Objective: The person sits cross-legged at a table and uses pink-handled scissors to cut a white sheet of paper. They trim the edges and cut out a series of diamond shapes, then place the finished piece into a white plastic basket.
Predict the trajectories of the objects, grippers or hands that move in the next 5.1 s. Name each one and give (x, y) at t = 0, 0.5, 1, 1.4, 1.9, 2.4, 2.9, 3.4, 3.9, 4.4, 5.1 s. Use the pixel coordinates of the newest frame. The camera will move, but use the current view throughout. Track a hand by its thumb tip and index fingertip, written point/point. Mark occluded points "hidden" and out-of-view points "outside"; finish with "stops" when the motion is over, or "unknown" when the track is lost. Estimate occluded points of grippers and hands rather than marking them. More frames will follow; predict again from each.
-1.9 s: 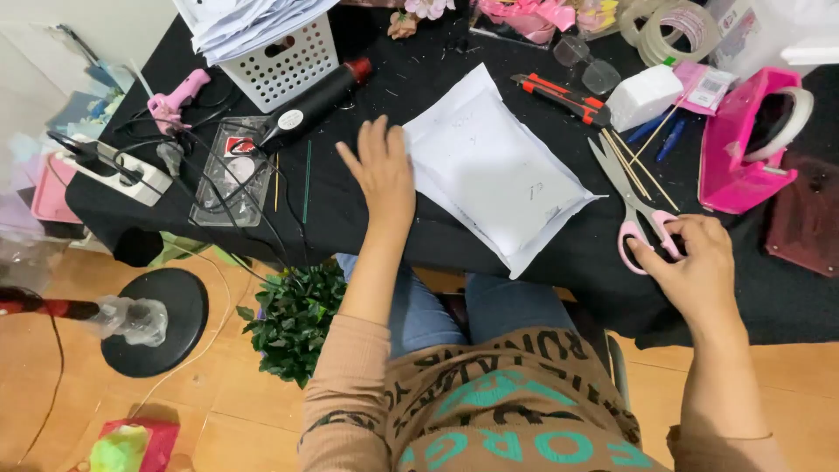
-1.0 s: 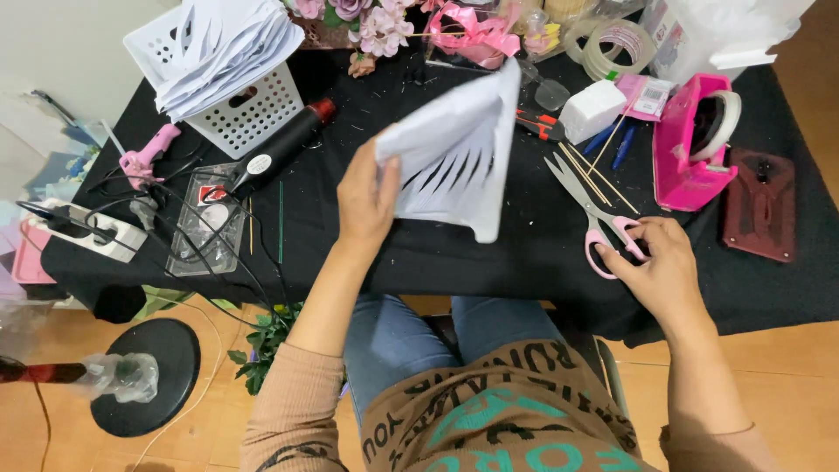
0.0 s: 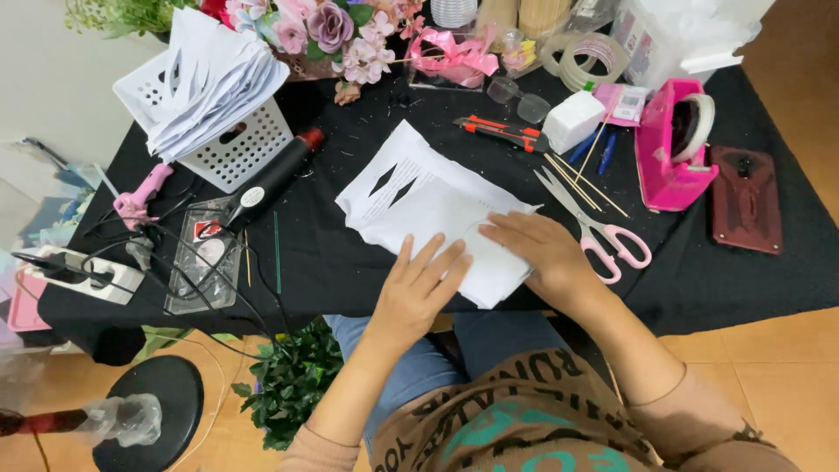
white sheet with diamond cutouts: (400, 187) (435, 214) (416, 244) (419, 254) (391, 203) (374, 195) (381, 205) (392, 207) (393, 206) (381, 202) (311, 115)
white folded paper packet: (459, 229) (504, 124) (479, 142) stops
left hand: (455, 272)/(474, 255) (467, 289)/(466, 288) (341, 309)/(355, 298) (253, 244)/(265, 224) (343, 220)/(318, 198) (350, 228)/(300, 200) (363, 254)/(327, 212) (361, 175)/(340, 161) (355, 173)/(336, 151) (436, 298)/(428, 264) (268, 187)/(257, 169)
right hand: (498, 261)/(483, 228) (556, 168)/(549, 128) (530, 290)/(476, 214) (479, 156)/(532, 143) (408, 102)/(420, 101) (366, 220)/(375, 184) (385, 240)/(395, 194) (365, 154)/(370, 123) (392, 140)/(402, 114) (394, 136)/(401, 88) (395, 111)/(377, 92)

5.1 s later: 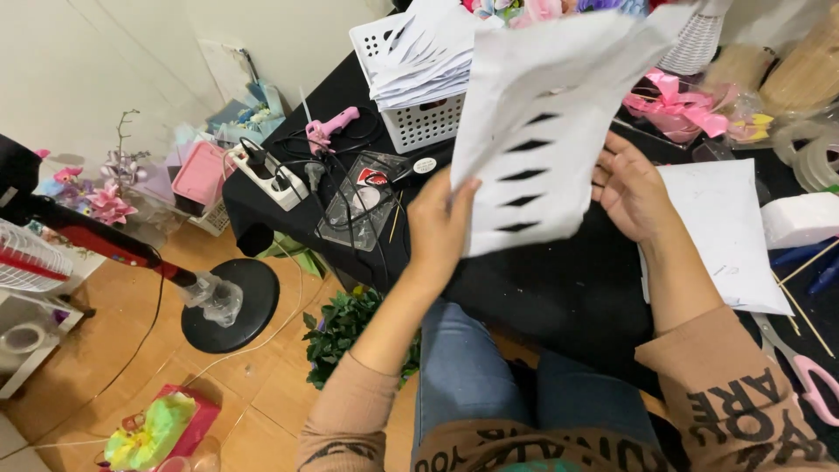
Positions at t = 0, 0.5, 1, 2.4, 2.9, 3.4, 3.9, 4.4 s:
pink-handled scissors: (773, 340) (773, 340) (773, 340) (773, 340) (774, 344) (765, 337) (763, 338) (759, 348)
white sheet with diamond cutouts: (537, 134) outside (431, 39) (445, 57) stops
white folded paper packet: (718, 236) (718, 236) (718, 236) (718, 236) (762, 248) (715, 188) (597, 290) (582, 291)
left hand: (472, 183)/(467, 163) outside (390, 67)/(374, 37) (526, 284)/(525, 265) (692, 332)/(700, 278) (642, 250)/(641, 206) (521, 305)/(472, 265) (533, 346)/(529, 333)
right hand: (612, 157)/(591, 130) (581, 169)/(568, 165) (570, 175)/(559, 175) (783, 309)/(778, 298) (761, 391)/(796, 380) (761, 388)/(800, 380) (773, 391)/(805, 374) (778, 404)/(816, 388)

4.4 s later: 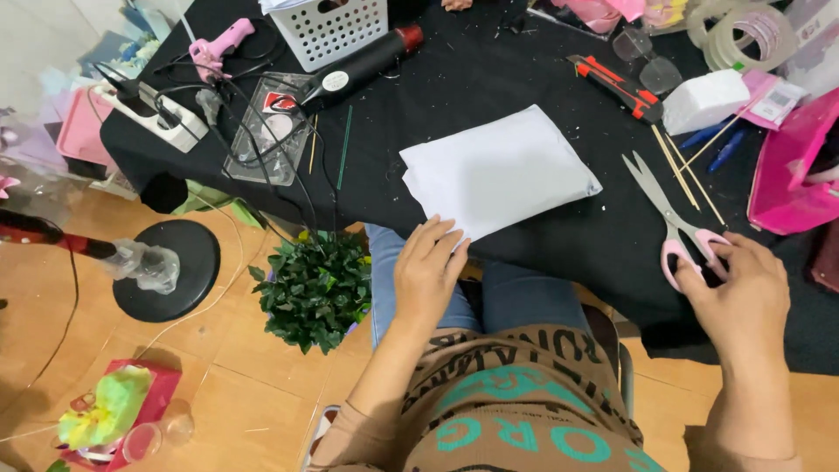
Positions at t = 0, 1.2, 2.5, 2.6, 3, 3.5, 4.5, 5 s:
pink-handled scissors: (671, 219) (524, 308) (504, 282) (503, 284) (501, 284) (527, 286) (507, 237) (494, 231)
left hand: (465, 247)/(460, 235) (459, 244)/(461, 238) (465, 240)/(467, 236) (464, 240)/(467, 237) (453, 245)/(453, 242) (456, 245)/(447, 226) (434, 182)/(418, 152) (413, 185)/(411, 163)
right hand: (685, 266)/(716, 246) (572, 332)/(535, 349) (544, 304)/(513, 323) (541, 305)/(513, 323) (547, 302)/(512, 329) (575, 314)/(528, 335) (563, 257)/(519, 289) (552, 240)/(512, 276)

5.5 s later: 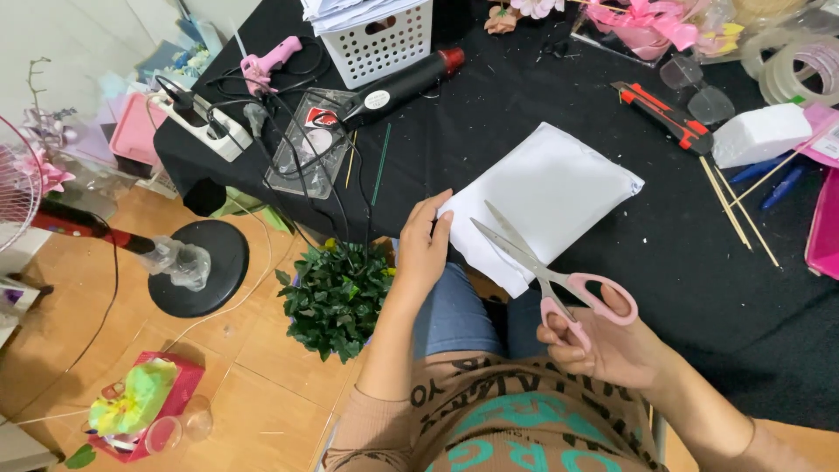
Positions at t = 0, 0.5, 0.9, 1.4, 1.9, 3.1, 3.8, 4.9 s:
pink-handled scissors: (541, 271) (528, 265) (528, 272) (526, 282) (520, 279) (540, 289) (696, 310) (625, 323)
white folded paper packet: (541, 205) (540, 204) (540, 207) (539, 208) (541, 208) (552, 219) (537, 208) (537, 196)
left hand: (447, 214)/(450, 191) (444, 212)/(449, 189) (445, 211)/(451, 190) (456, 222)/(451, 213) (455, 229)/(455, 224) (472, 205)/(460, 170) (543, 286)/(548, 227) (590, 228)/(563, 183)
right hand: (600, 284)/(569, 325) (584, 280)/(552, 316) (581, 284)/(546, 321) (580, 297)/(541, 332) (569, 295)/(534, 330) (568, 323)/(545, 340) (708, 344)/(674, 347) (626, 392)/(658, 369)

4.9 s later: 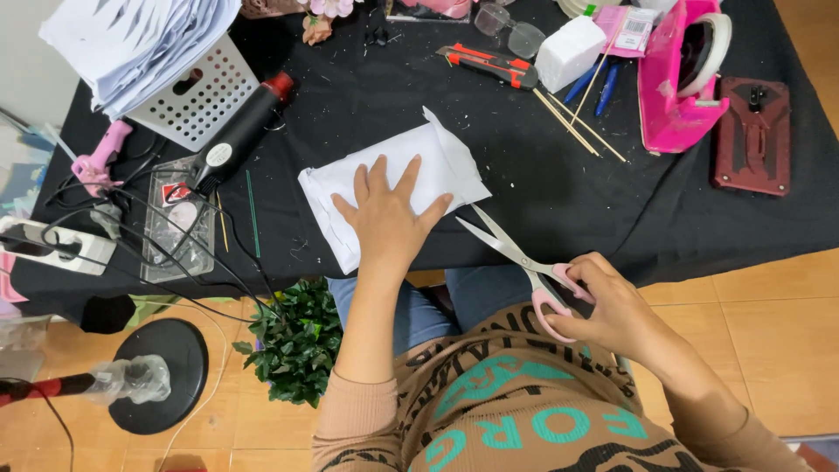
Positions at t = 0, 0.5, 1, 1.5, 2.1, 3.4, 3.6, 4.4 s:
pink-handled scissors: (528, 264) (519, 268) (513, 265) (516, 257) (515, 255) (512, 255) (506, 246) (515, 233)
white folded paper packet: (393, 187) (395, 183) (398, 198) (397, 202) (394, 207) stops
left hand: (450, 197)/(413, 165) (440, 201)/(404, 156) (450, 209)/(397, 173) (452, 206)/(396, 175) (446, 207)/(394, 176) (446, 211)/(392, 182) (446, 211)/(391, 182) (446, 216)/(399, 181)
right hand: (549, 325)/(570, 291) (539, 331)/(560, 303) (534, 330)/(554, 308) (535, 318)/(557, 298) (530, 313)/(553, 298) (521, 308)/(549, 296) (519, 301)/(547, 287) (534, 283)/(555, 264)

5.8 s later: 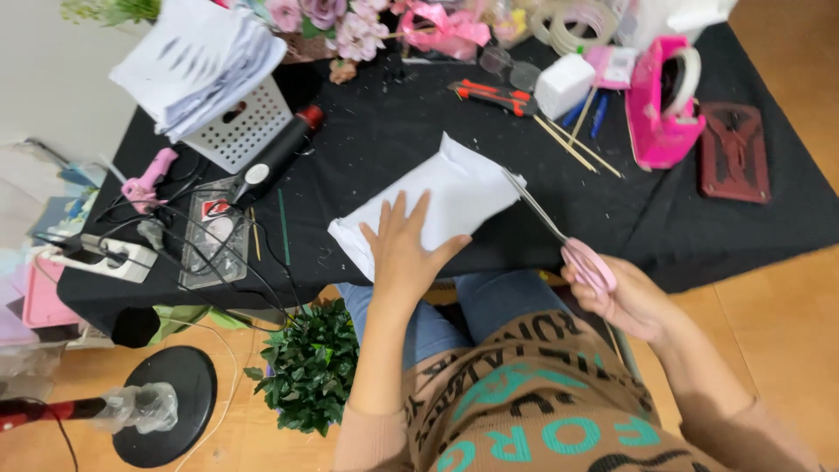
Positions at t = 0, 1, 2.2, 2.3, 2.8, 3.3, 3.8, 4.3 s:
pink-handled scissors: (561, 237) (484, 326) (458, 292) (449, 290) (426, 281) (409, 276) (403, 283) (401, 284)
white folded paper packet: (427, 207) (418, 223) (417, 226) (421, 223) (422, 222) (430, 215) stops
left hand: (472, 238)/(426, 193) (397, 302)/(380, 285) (365, 269)/(344, 278) (366, 263)/(343, 275) (355, 268)/(350, 272) (368, 273)/(345, 253) stops
right hand: (583, 257)/(571, 265) (508, 335)/(514, 357) (508, 289)/(493, 335) (501, 289)/(488, 331) (471, 268)/(465, 316) (457, 273)/(438, 313) (448, 289)/(430, 326) (426, 295)/(420, 318)

